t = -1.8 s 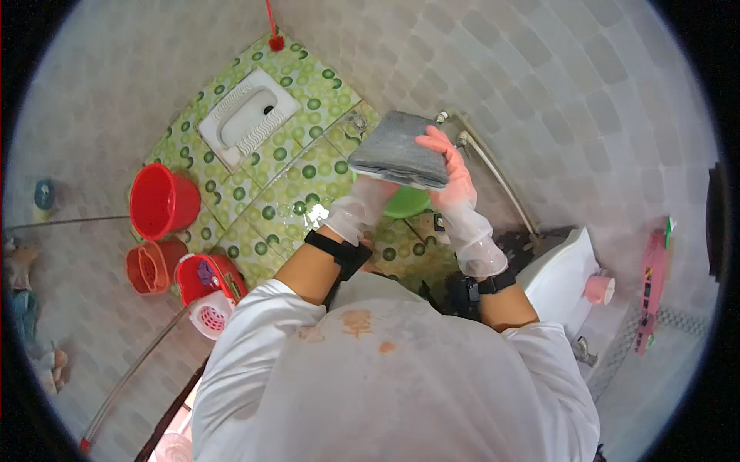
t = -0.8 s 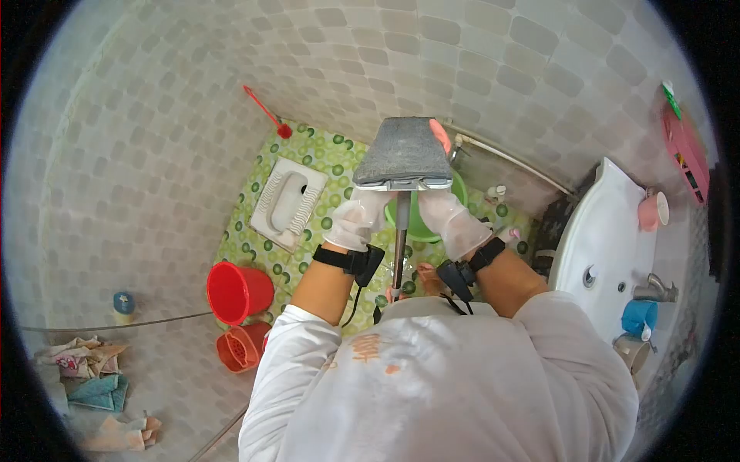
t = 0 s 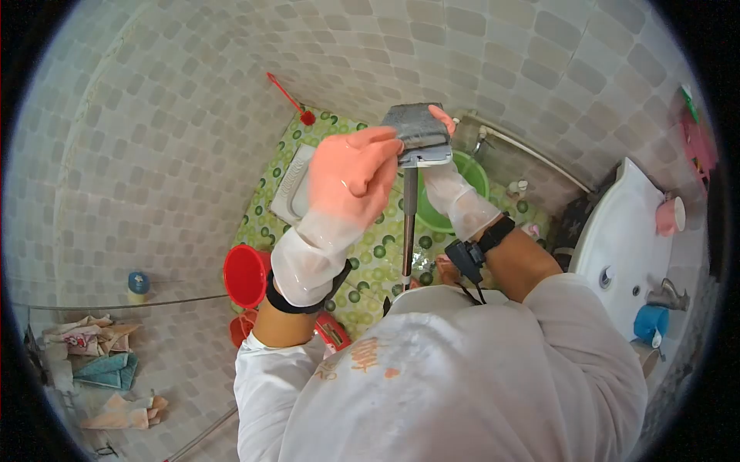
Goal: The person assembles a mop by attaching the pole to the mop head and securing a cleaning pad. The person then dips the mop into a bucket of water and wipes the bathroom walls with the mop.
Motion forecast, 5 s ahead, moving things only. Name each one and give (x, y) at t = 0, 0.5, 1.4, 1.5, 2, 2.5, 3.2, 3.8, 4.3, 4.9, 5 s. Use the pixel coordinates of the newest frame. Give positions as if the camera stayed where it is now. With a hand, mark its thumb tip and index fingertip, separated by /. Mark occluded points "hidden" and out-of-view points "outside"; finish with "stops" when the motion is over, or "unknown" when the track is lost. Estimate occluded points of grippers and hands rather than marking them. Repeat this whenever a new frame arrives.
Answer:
flat mop with metal pole and grey pad: (417, 134) (412, 129) (408, 133) (408, 133) (407, 126) (402, 133) (395, 146) (400, 144) (405, 145) stops
left hand: (388, 156)/(398, 145) (379, 144)/(380, 130) (383, 151)/(381, 158) (385, 157)/(382, 162) (387, 164)/(387, 161) (378, 161)/(378, 148) (372, 183)/(369, 183) (379, 180)/(377, 165) (386, 172)/(389, 163) (396, 179)/(399, 170) (404, 178)/(407, 170)
right hand: (430, 122)/(436, 107) (419, 121)/(434, 106) (423, 105)/(423, 97) (430, 95)/(419, 93) (435, 90)/(417, 91) (425, 105)/(414, 108) (412, 107)/(402, 122) (421, 109)/(407, 115) (423, 113)/(411, 123) (426, 117)/(410, 118) (421, 121)/(406, 124)

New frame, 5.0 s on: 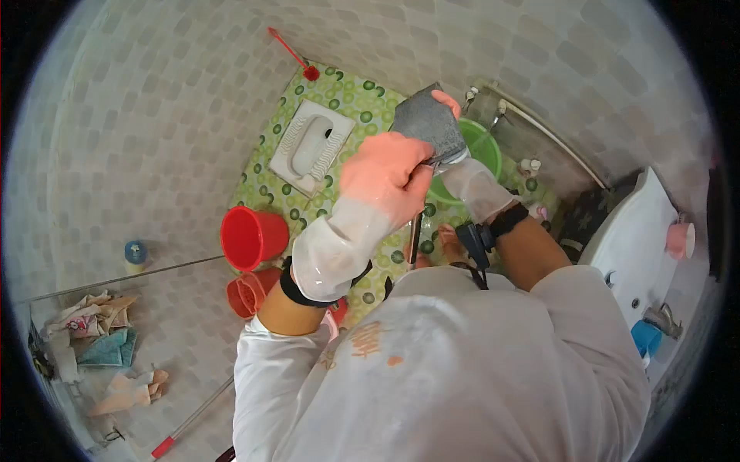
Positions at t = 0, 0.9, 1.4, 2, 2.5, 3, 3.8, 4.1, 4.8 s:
flat mop with metal pole and grey pad: (429, 125) (388, 109) (442, 161) (456, 171) (455, 153) (445, 150) (437, 170) (437, 173) (439, 180)
left hand: (421, 167)/(426, 157) (402, 248)/(377, 223) (407, 279)/(403, 280) (403, 265)/(392, 261) (295, 337)/(283, 334) (322, 339)/(305, 342) (346, 320)/(325, 325) (345, 333)/(328, 342) (316, 411)/(307, 418)
right hand: (445, 96)/(426, 96) (401, 99)/(383, 101) (448, 117)/(440, 117) (444, 183)/(442, 188) (436, 175)/(433, 179) (431, 174)/(425, 179) (420, 205)/(415, 207) (417, 217)/(419, 218) (404, 224)/(406, 228)

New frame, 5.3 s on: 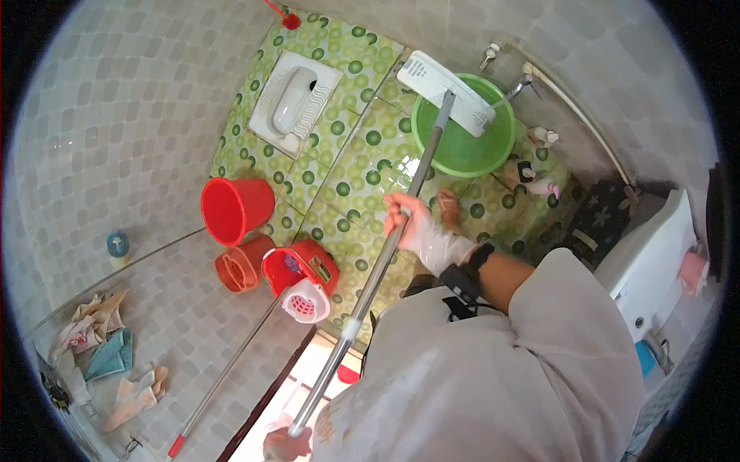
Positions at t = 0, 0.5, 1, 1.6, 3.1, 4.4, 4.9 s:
flat mop with metal pole and grey pad: (427, 159) (435, 165) (438, 166) (433, 168) (376, 223) (272, 175) hidden
left hand: (310, 427)/(300, 430) (353, 378)/(339, 383) (344, 401)/(330, 405) (344, 381)/(325, 389) (282, 425)/(276, 425) (333, 414)/(329, 412) unknown
right hand: (397, 193)/(394, 199) (425, 186)/(419, 189) (411, 202)/(417, 208) (416, 203)/(420, 201) (349, 244)/(349, 257) (294, 219)/(297, 215) unknown

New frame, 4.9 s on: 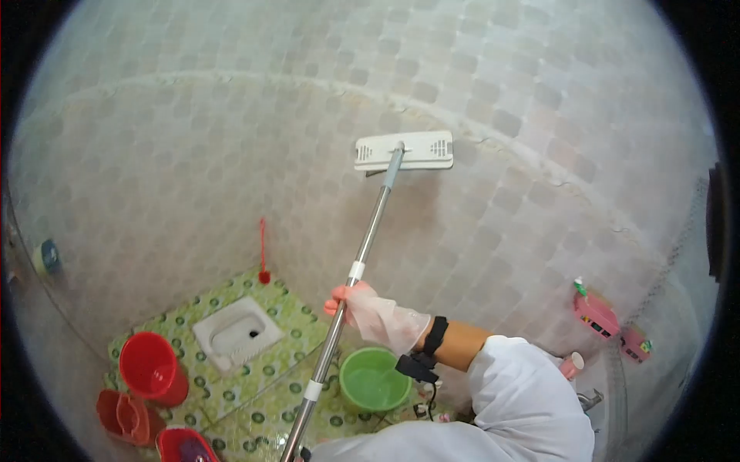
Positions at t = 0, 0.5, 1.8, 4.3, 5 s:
flat mop with metal pole and grey pad: hidden hidden (535, 153) hidden (630, 278)

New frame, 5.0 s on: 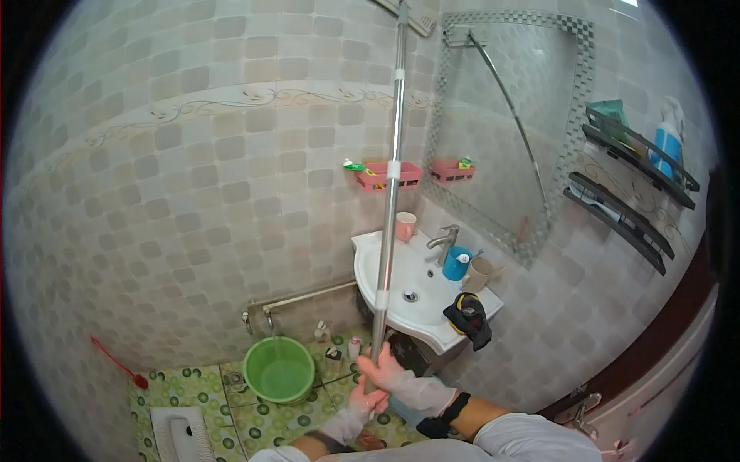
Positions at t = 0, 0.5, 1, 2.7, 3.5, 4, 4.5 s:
flat mop with metal pole and grey pad: (397, 129) (347, 164) (317, 135) (97, 60) hidden (107, 8) hidden
left hand: (385, 387)/(369, 372) (308, 440)/(311, 443) (284, 432)/(285, 434) (156, 412)/(169, 423) (72, 72)/(82, 94) (125, 297)/(137, 311) unknown
right hand: (361, 357)/(374, 347) (306, 258)/(322, 256) (273, 247)/(291, 241) (87, 134)/(116, 107) (94, 16)/outside (117, 40)/(132, 26) unknown

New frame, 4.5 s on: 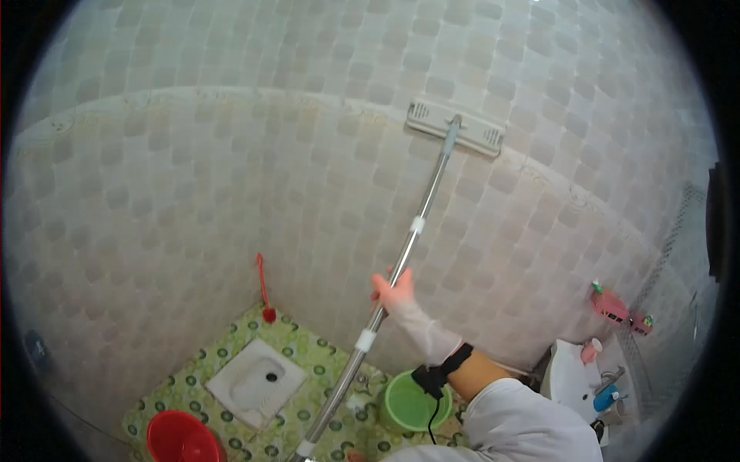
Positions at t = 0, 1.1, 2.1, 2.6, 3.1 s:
flat mop with metal pole and grey pad: hidden (458, 229) (493, 153) (506, 108) (475, 194)

